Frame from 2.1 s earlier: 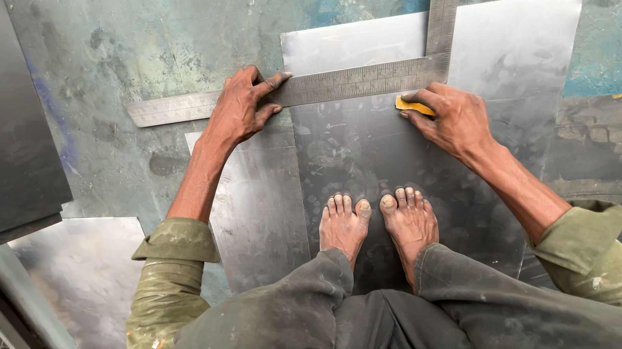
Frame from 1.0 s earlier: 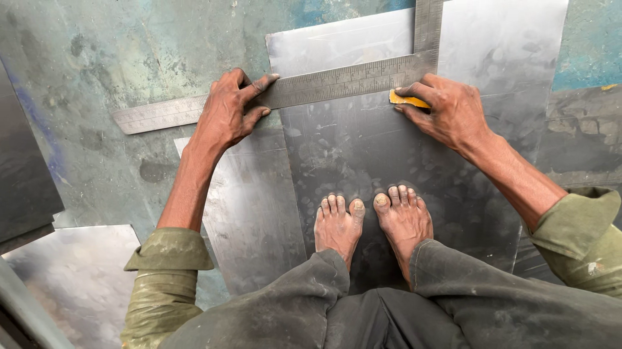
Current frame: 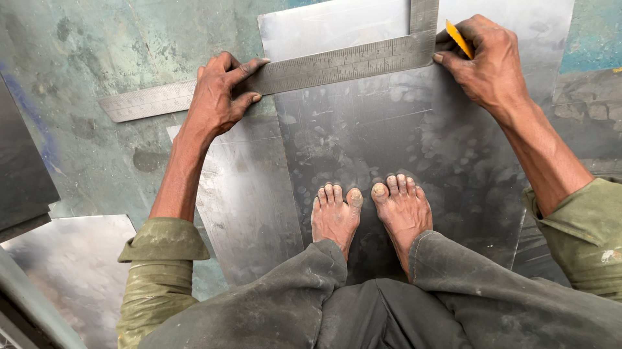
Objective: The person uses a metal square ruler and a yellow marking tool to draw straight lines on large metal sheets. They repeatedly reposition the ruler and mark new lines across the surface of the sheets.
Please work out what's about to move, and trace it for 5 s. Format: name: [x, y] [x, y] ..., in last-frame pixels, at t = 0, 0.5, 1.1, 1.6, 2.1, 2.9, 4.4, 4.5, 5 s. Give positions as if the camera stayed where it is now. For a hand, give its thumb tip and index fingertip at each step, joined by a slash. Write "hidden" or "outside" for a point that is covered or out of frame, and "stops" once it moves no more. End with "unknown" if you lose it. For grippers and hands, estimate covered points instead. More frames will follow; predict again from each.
metal square ruler: [306, 71] [306, 69] [306, 67] [302, 61] [305, 64] [307, 65] [357, 62] [358, 60] [357, 56]
yellow marking tool: [460, 40] [460, 43] [463, 82] [456, 73] [460, 74] [456, 117] [522, 18] [522, 14] [518, 18]
left hand: [260, 99]/[262, 62] [260, 98]/[262, 62] [259, 94]/[263, 57] [259, 87]/[265, 51] [261, 91]/[267, 55] [263, 95]/[267, 58] [308, 88]/[317, 51] [309, 87]/[319, 49] [310, 83]/[320, 46]
right hand: [439, 57]/[444, 45] [441, 56]/[450, 35] [448, 90]/[452, 70] [439, 80]/[443, 63] [440, 82]/[450, 69] [434, 122]/[433, 110] [494, 43]/[511, 31] [493, 43]/[513, 30] [492, 39]/[517, 19]

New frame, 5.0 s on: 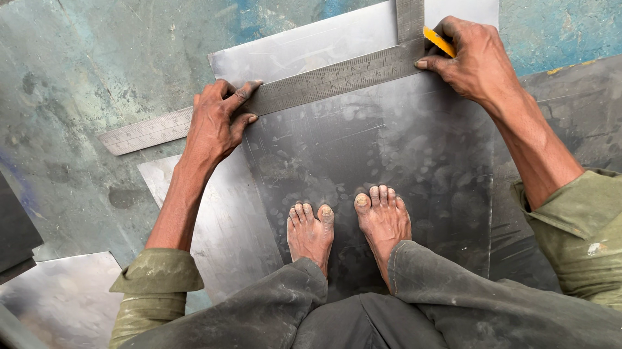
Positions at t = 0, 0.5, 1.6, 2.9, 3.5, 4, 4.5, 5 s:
yellow marking tool: [439, 42] [415, 92] [416, 90] [410, 117] [428, 90] [429, 145] [426, 85] [524, 88]
right hand: [420, 63]/[439, 42] [401, 101]/[404, 83] [406, 98]/[409, 83] [406, 130]/[409, 118] [417, 100]/[419, 84] [410, 150]/[410, 138] [414, 91]/[420, 77] [532, 51]/[539, 48]

